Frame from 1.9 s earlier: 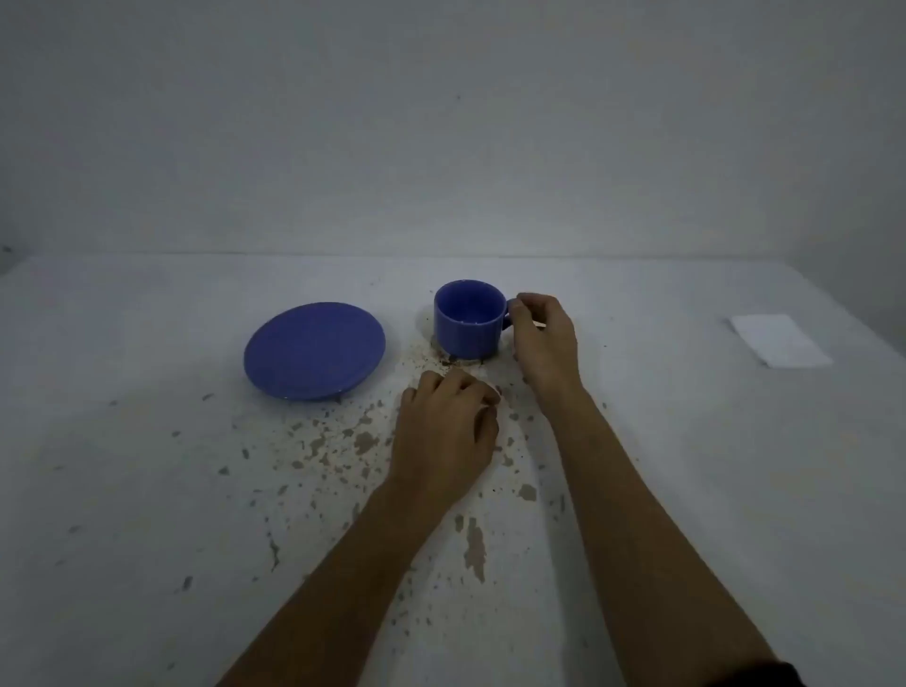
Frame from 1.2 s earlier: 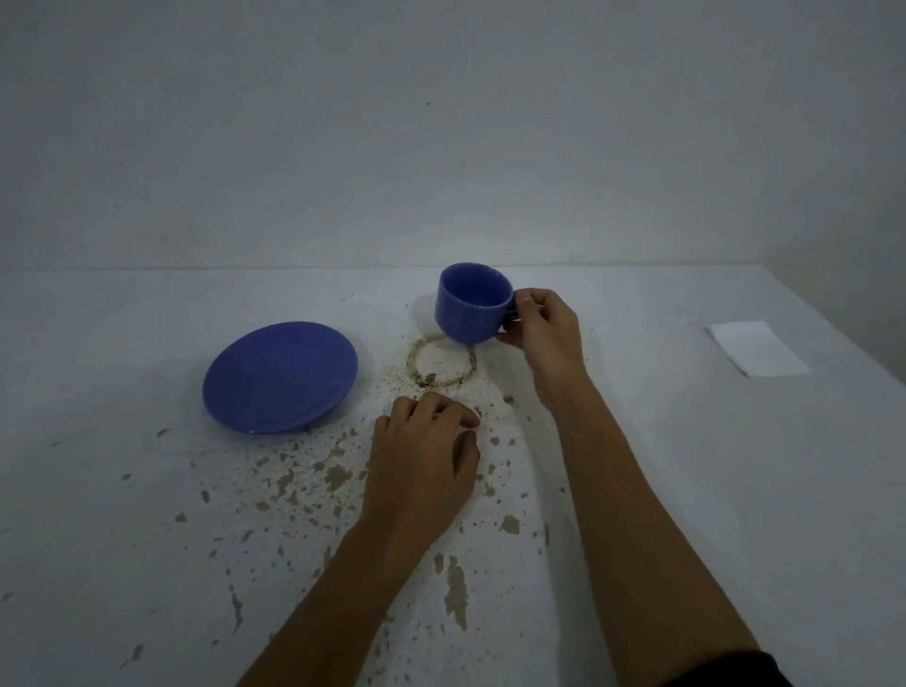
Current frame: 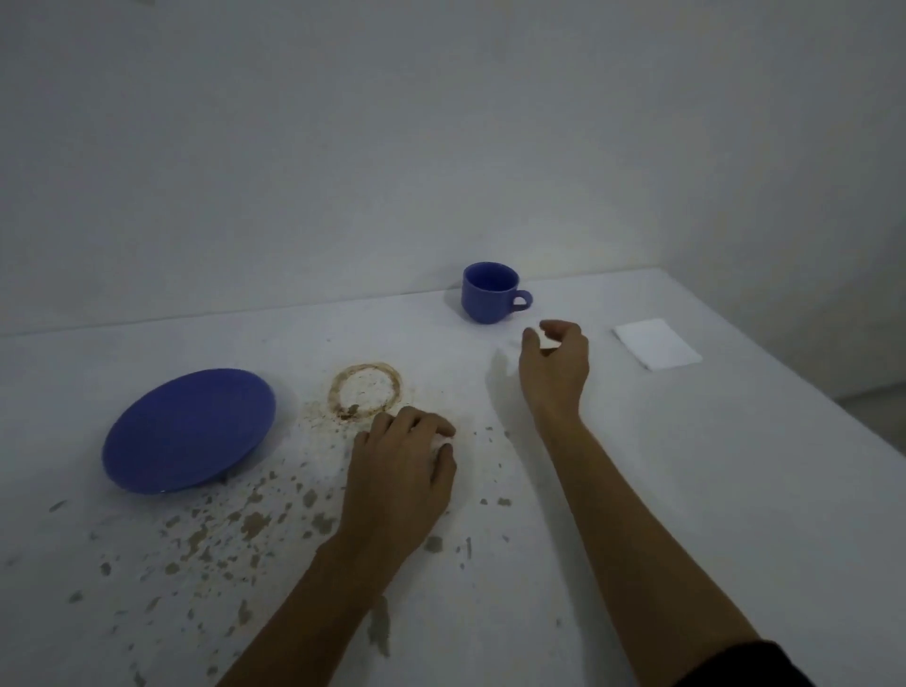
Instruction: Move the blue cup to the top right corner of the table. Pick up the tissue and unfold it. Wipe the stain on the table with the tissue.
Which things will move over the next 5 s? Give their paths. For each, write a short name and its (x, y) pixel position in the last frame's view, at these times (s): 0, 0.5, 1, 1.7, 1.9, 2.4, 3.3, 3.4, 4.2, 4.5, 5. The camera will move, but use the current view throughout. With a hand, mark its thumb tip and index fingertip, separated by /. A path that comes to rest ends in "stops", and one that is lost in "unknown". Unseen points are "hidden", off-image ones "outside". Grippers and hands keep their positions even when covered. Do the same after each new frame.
white tissue: (657, 344) (657, 344) (648, 335) (372, 400) (294, 451) (313, 431) (338, 474) (313, 520) (423, 509) (451, 394) (449, 401)
left hand: (444, 443)/(446, 431) (585, 431)/(582, 419) (583, 430)/(584, 422) (375, 444)/(392, 436) (285, 477)/(312, 470) (329, 501)/(327, 482) (266, 481)/(272, 512) (280, 490)/(266, 523) (312, 484)/(320, 480) (334, 502)/(342, 488) (334, 508)/(344, 500)
right hand: (533, 329)/(546, 322) (635, 392)/(634, 388) (657, 356)/(653, 358) (399, 424)/(397, 427) (325, 484)/(326, 474) (299, 454)/(316, 462) (385, 417)/(371, 457) (344, 430)/(368, 426) (384, 437)/(392, 447) (449, 337)/(446, 318) (388, 420)/(379, 394)

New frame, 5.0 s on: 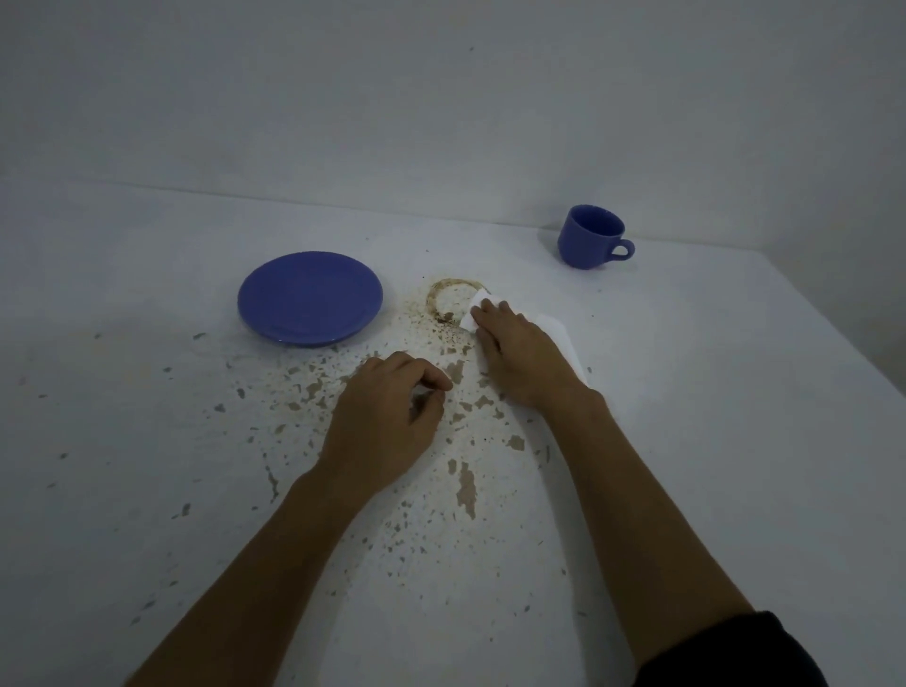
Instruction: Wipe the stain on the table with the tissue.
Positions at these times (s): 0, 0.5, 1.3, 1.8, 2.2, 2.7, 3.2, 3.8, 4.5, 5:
white tissue: (541, 327) (547, 336) (557, 341) (562, 342) (565, 346) (564, 339) (562, 334) (540, 323) (543, 315) (550, 312)
right hand: (484, 330)/(476, 307) (504, 339)/(485, 307) (507, 345)/(483, 309) (511, 336)/(492, 298) (506, 334)/(489, 300) (505, 318)/(488, 291) (500, 313)/(488, 285) (477, 311)/(464, 287) (482, 296)/(466, 273) (493, 291)/(477, 270)

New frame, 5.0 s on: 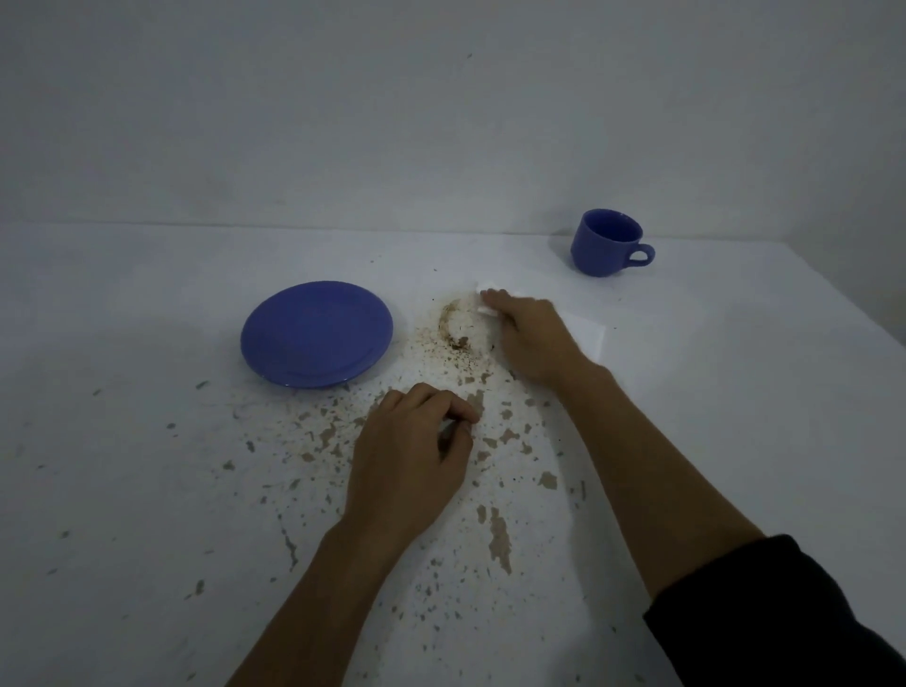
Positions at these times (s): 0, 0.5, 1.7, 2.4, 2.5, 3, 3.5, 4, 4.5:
white tissue: (571, 330) (529, 300) (465, 289) (470, 285) (449, 294) (452, 312) (483, 294) (490, 304) (470, 343)
right hand: (509, 311)/(489, 289) (543, 265)/(536, 247) (478, 314)/(468, 303) (503, 303)/(478, 284) (474, 325)/(453, 302) (474, 311)/(457, 301) (511, 298)/(487, 285) (514, 316)/(497, 300) (496, 353)/(489, 349)

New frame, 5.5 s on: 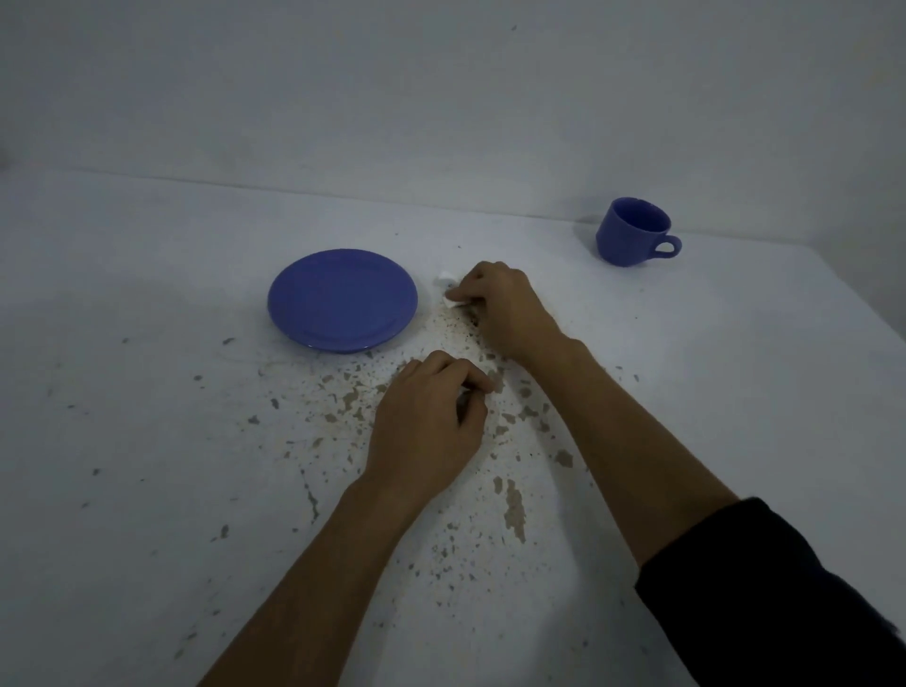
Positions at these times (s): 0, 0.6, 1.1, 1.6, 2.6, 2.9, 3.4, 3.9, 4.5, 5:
white tissue: (447, 288) (466, 301) (496, 308) (498, 307) (486, 307) (453, 329) (468, 332) (487, 316) stops
right hand: (475, 304)/(454, 291) (491, 293)/(467, 285) (497, 313)/(487, 290) (510, 315)/(490, 272) (488, 288)/(475, 274) (482, 328)/(460, 322) (499, 337)/(477, 328) (491, 358)/(487, 339) (469, 313)/(488, 328) (490, 321)/(493, 321)

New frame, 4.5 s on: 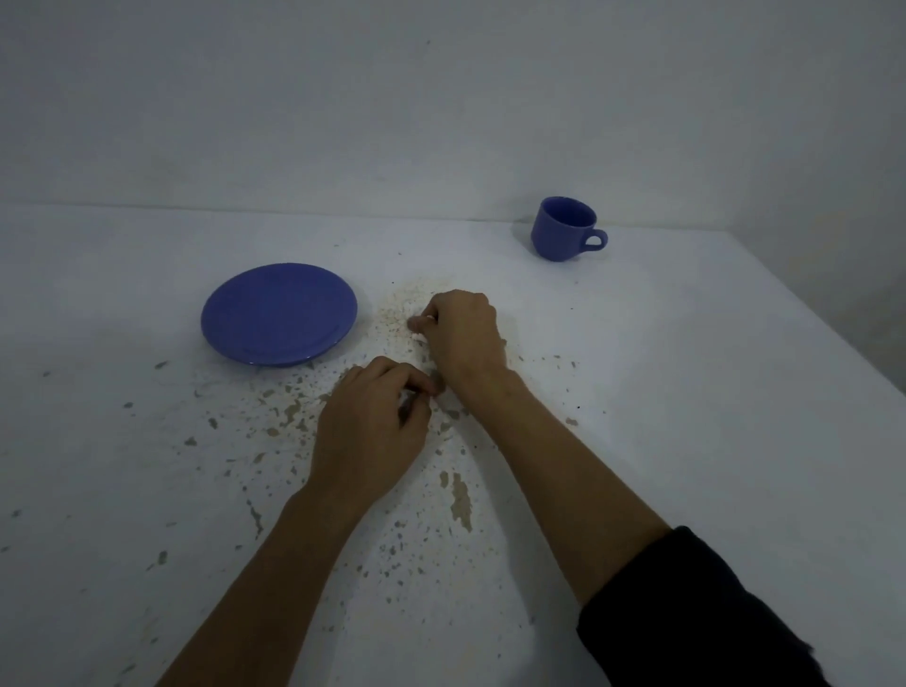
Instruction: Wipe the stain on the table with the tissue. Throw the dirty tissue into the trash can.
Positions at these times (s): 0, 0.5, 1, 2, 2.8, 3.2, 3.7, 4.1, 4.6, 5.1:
white tissue: (431, 316) (433, 315) (391, 329) hidden (523, 366) (883, 584) outside hidden hidden hidden
left hand: (421, 393)/(430, 389) (422, 391)/(432, 388) (421, 394)/(430, 387) (420, 389)/(429, 387) (439, 388)/(478, 381) (835, 610)/(889, 641) outside outside (904, 630)/outside (409, 439)/(434, 432)
right hand: (409, 316)/(430, 329) (430, 322)/(435, 322) (400, 331)/(391, 323) (483, 324)/(471, 304) (536, 377)/(516, 367) (877, 566)/(856, 559) outside outside outside (457, 416)/(448, 418)

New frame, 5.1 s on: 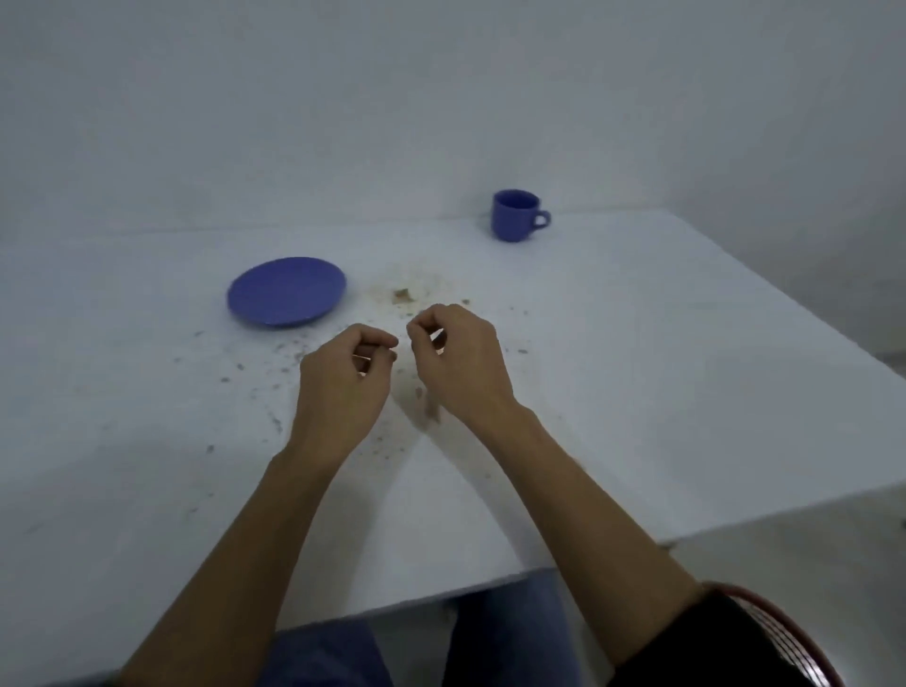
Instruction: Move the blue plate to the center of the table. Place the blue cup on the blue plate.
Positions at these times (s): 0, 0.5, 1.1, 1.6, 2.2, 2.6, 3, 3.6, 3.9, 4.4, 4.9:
blue cup: (515, 215) (515, 215) (515, 215) (515, 215) (515, 215) (515, 215) (515, 215) (485, 224) (424, 242) (408, 262) (410, 264)
blue plate: (287, 290) (287, 290) (324, 282) (405, 277) stops
left hand: (382, 348)/(400, 340) (289, 323)/(251, 306) (301, 304)/(286, 286) (377, 291)/(366, 276) (366, 288)/(363, 299) (433, 354)/(428, 353) (432, 354)/(427, 357) (433, 346)/(427, 349) stops
right hand: (417, 330)/(412, 335) (349, 374)/(351, 345) (351, 376)/(350, 343) (349, 377)/(350, 350) (413, 334)/(407, 351) (483, 254)/(490, 249) (538, 223)/(552, 209) (515, 227)/(513, 227) (466, 239)/(459, 239) (448, 249)/(441, 249) (447, 247)/(439, 243)

